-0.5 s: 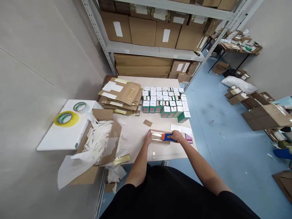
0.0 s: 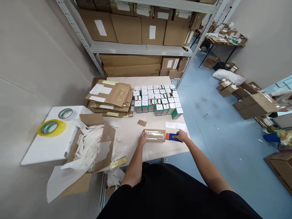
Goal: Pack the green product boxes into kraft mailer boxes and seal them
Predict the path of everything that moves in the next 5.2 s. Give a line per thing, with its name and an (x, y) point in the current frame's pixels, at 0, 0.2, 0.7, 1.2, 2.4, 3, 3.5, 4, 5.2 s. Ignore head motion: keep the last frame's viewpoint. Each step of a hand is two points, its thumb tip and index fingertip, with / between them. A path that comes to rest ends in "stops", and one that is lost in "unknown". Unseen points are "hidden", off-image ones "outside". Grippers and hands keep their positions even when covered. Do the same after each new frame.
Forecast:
small kraft mailer box: (155, 136) (155, 136) (155, 136) (153, 136) (141, 133) (152, 132) stops
blue and orange tape dispenser: (172, 137) (172, 136) (174, 137) (178, 137) (148, 132) (167, 131) (169, 132) (167, 131) (173, 137)
left hand: (146, 132)/(144, 129) (146, 132)/(144, 129) (146, 132)/(145, 129) (145, 132)/(144, 129) (138, 128)/(138, 128) (147, 127)/(145, 127) (147, 127)/(144, 126) (146, 127)/(143, 126) (144, 128)/(145, 128)
right hand: (172, 136)/(175, 136) (173, 136)/(176, 137) (175, 137)/(178, 138) (178, 137)/(182, 138) (149, 131)/(153, 132) (166, 131)/(170, 131) (169, 132)/(172, 131) (170, 134)/(170, 134) (161, 128)/(159, 130)

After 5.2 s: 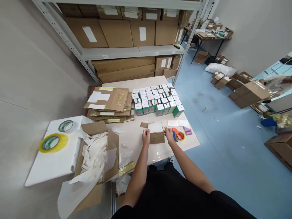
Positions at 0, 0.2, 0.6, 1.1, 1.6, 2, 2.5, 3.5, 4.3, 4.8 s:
white shipping label: (184, 123) (184, 123) (184, 123) (184, 123) (183, 123) (184, 119) (187, 121) (193, 115) (172, 118) (174, 118)
left hand: (149, 129)/(149, 129) (150, 132)/(150, 132) (158, 131)/(158, 127) (166, 134)/(164, 131) (167, 136)/(165, 133) (175, 127)/(174, 124) (180, 122)/(179, 121) (185, 114)/(182, 113) (176, 122)/(171, 122) (177, 121)/(172, 121)
right hand: (165, 127)/(164, 129) (164, 130)/(164, 127) (171, 128)/(171, 122) (186, 125)/(186, 122) (185, 123)/(187, 122) (188, 119)/(189, 120) (189, 120)/(191, 123) (198, 116)/(197, 116) (184, 121)/(181, 123) (188, 123)/(186, 125)

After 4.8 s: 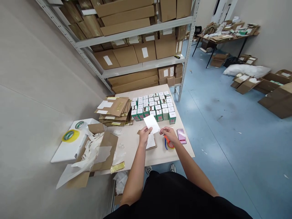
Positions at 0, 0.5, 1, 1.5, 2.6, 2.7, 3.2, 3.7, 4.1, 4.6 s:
white shipping label: (152, 124) (155, 131) (159, 131) (160, 131) (148, 135) (140, 138) (74, 181) outside outside (42, 214)
translucent label backing paper: hidden hidden hidden hidden hidden hidden (94, 172) (80, 213) (86, 211) hidden
left hand: (152, 127)/(151, 127) (155, 129)/(151, 124) (162, 132)/(163, 131) (159, 130)/(161, 130) (143, 137)/(145, 136) (132, 141)/(135, 141) (64, 192)/(75, 186) outside outside outside/(54, 214)
right hand: (161, 130)/(161, 132) (161, 130)/(161, 132) (162, 131)/(162, 133) (163, 132)/(163, 134) (150, 137)/(152, 137) (145, 139)/(147, 140) (99, 169)/(105, 167) (78, 209)/(85, 205) (84, 205)/(87, 203) (69, 197)/(77, 195)

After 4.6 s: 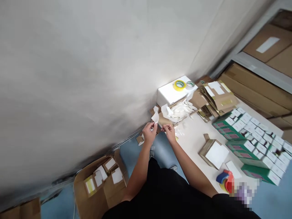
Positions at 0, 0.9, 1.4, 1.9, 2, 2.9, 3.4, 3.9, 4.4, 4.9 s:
white shipping label: (155, 118) (222, 143) (215, 135) (231, 128) (229, 128) (223, 150) (217, 149) (215, 149) stops
white foam wrapping sheet: (169, 113) (169, 113) (169, 113) (179, 108) stops
left hand: (156, 124)/(157, 125) (224, 146)/(223, 140) (205, 120)/(207, 119) (196, 105)/(196, 99) (200, 109)/(200, 100) (221, 148)/(219, 149) (213, 144)/(210, 146) (211, 144)/(209, 145) (210, 144)/(205, 141) (211, 144)/(213, 139)
right hand: (165, 125)/(164, 128) (227, 144)/(224, 148) (222, 134)/(218, 138) (235, 134)/(229, 137) (235, 134)/(227, 137) (226, 152)/(226, 157) (218, 150)/(220, 153) (215, 150)/(218, 151) (214, 149)/(217, 152) (221, 157)/(221, 157)

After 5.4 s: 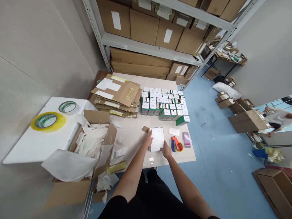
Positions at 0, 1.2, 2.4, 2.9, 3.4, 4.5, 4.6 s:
small kraft mailer box: (157, 139) (144, 139) (103, 194) outside outside outside outside
right hand: (162, 148)/(164, 140) (150, 148)/(150, 140) (136, 209)/(122, 196) outside unknown

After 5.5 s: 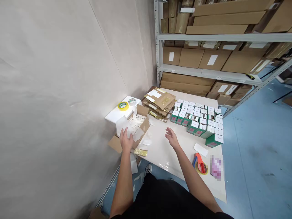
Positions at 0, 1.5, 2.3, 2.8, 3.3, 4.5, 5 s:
blue and orange tape dispenser: (200, 164) (200, 164) (197, 161) (197, 152) (199, 143) (163, 119) (129, 112)
left hand: (130, 134)/(127, 128) (181, 133)/(181, 129) (178, 146)/(175, 140) (181, 144)/(179, 139) (199, 133)/(200, 129) (144, 117)/(142, 104) (98, 114)/(99, 110)
right hand: (165, 135)/(166, 128) (195, 150)/(198, 147) (190, 164)/(196, 161) (195, 157)/(198, 154) (197, 148)/(200, 140) (159, 124)/(162, 120) (127, 117)/(130, 115)

